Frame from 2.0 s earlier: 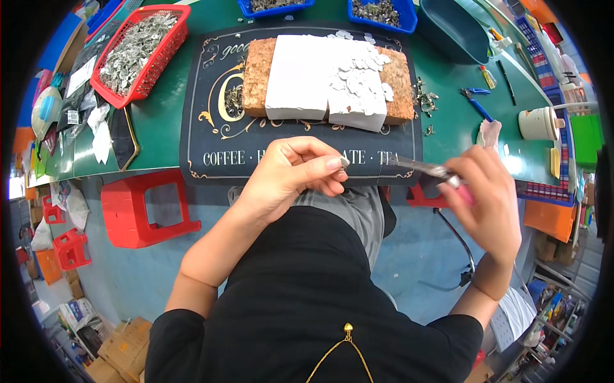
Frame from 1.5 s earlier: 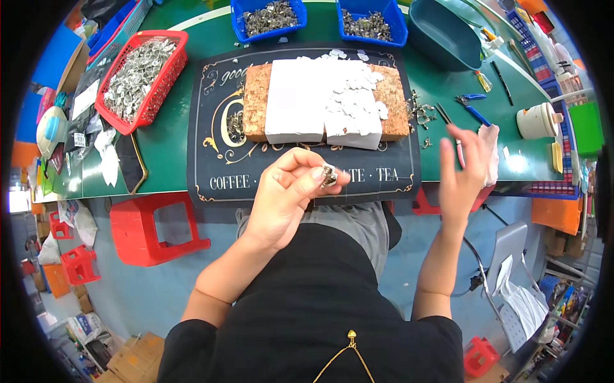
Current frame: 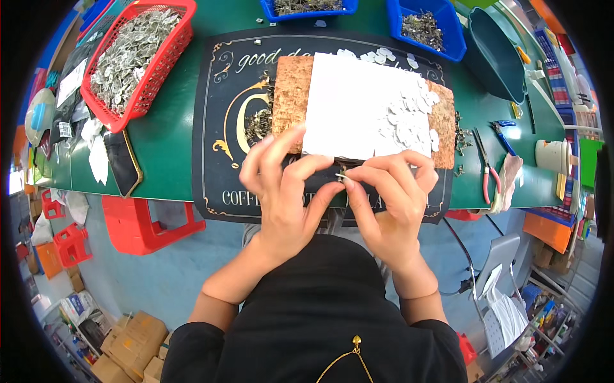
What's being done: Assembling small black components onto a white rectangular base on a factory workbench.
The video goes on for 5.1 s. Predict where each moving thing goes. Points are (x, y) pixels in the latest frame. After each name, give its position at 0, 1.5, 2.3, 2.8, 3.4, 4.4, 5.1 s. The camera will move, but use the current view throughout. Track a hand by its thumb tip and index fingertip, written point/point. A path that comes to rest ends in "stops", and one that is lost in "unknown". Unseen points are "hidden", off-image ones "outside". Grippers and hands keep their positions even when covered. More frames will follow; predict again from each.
small metal clip with white disc: (342, 176) (346, 150) hidden hidden hidden hidden hidden
small metal clip: hidden hidden hidden (455, 168) (448, 173) (386, 181) (373, 189)
small white disc piece: hidden hidden hidden hidden hidden (377, 176) (364, 178)
left hand: (335, 186)/(325, 158) (331, 150)/(331, 136) (110, 103)/(107, 96) (245, 140)/(243, 115) (368, 130)/(366, 121) (363, 188)/(367, 175) (351, 186)/(357, 176)
right hand: (358, 186)/(359, 177) (357, 155)/(357, 146) (450, 171)/(455, 158) (454, 173)/(460, 168) (452, 174)/(446, 163) (400, 176)/(404, 168) (390, 174)/(380, 169)

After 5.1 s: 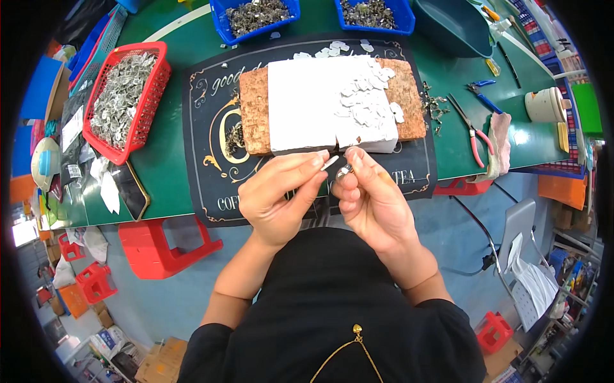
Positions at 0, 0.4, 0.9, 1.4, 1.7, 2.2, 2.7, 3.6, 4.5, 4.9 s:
small metal clip: (343, 171) (342, 178) (334, 186) (326, 178) (323, 181) (325, 186) (321, 156) hidden hidden hidden
small white disc piece: (330, 162) (339, 172) (329, 185) (324, 173) (320, 177) (325, 182) (320, 153) (319, 163) (294, 168) (296, 170)
left hand: (321, 172)/(322, 161) (328, 180)/(329, 170) (319, 187)/(325, 176) (317, 179)/(314, 168) (316, 185)/(313, 169) (318, 187)/(316, 176) (315, 163)/(311, 124) (226, 140)/(229, 128) (285, 182)/(279, 152) (288, 181)/(267, 152)
right hand: (356, 153)/(346, 151) (351, 156)/(345, 154) (344, 176)/(346, 152) (331, 189)/(328, 167) (326, 190)/(331, 172) (324, 197)/(330, 179) (336, 158)/(336, 153) (331, 167)/(322, 154) (308, 179)/(308, 168) (310, 180)/(310, 169)

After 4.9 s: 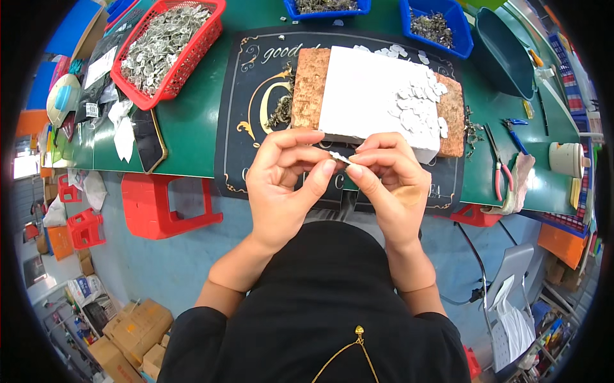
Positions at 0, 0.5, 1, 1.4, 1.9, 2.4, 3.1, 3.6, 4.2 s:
small white disc piece: (340, 157) (344, 158) (350, 160) (362, 165) (362, 143) (362, 137) hidden hidden hidden
small metal clip: hidden hidden hidden hidden hidden hidden hidden (476, 157) (416, 154)
left hand: (329, 165)/(314, 132) (333, 166)/(318, 135) (340, 173)/(337, 150) (353, 172)/(349, 158) (356, 151)/(352, 125) (355, 137)/(348, 122) (131, 77)/(124, 72) (336, 124)/(340, 110) (374, 107)/(373, 97)
right hand: (350, 170)/(353, 160) (354, 170)/(356, 160) (357, 171)/(362, 162) (373, 172)/(379, 162) (376, 151)/(379, 146) (374, 143)/(376, 136) (476, 167)/(480, 159) (474, 163)/(479, 162) (417, 161)/(422, 146)

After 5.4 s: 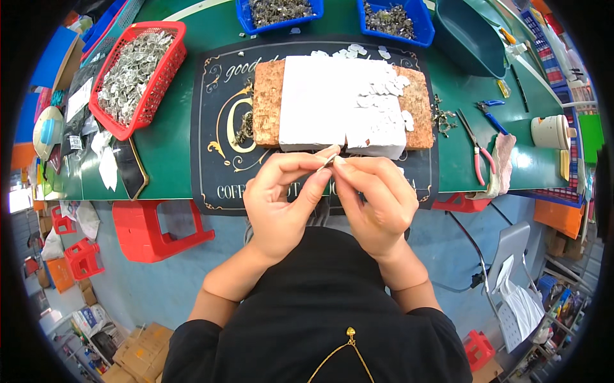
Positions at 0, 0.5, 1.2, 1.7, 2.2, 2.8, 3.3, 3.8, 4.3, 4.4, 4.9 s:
small metal clip: (332, 164) (327, 176) (332, 182) hidden hidden hidden hidden hidden hidden hidden hidden
small white disc piece: (329, 160) (324, 171) (332, 178) hidden hidden (353, 172) (341, 165) (338, 166) (323, 170) (323, 170) (320, 164)
left hand: (324, 174)/(316, 160) (324, 178)/(311, 166) (327, 187)/(319, 174) (308, 147)/(313, 113) (307, 143)/(311, 111) (232, 142)/(228, 131) (234, 142)/(231, 127) (318, 175)/(308, 167) (329, 180)/(307, 174) (326, 177)/(306, 174) (313, 172)/(305, 164)
right hand: (337, 170)/(340, 163) (326, 189)/(330, 162) (337, 188)/(340, 177) (335, 158)/(338, 151) (332, 151)/(332, 147) (359, 176)/(354, 158) (345, 175)/(344, 162) (342, 178)/(343, 165) (330, 182)/(327, 170) (328, 183)/(326, 169) (325, 176)/(330, 168)

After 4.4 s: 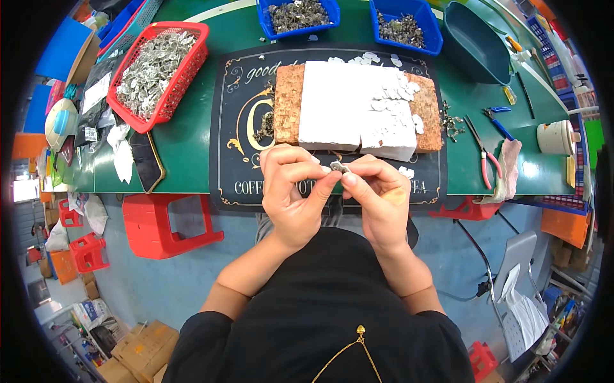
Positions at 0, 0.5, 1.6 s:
small white disc piece: (339, 167) (336, 161) (349, 148)
left hand: (341, 174)/(323, 170) (330, 169)/(322, 161) (343, 160)/(340, 132)
right hand: (343, 179)/(342, 167) (341, 173)/(346, 165) (362, 154)/(365, 149)

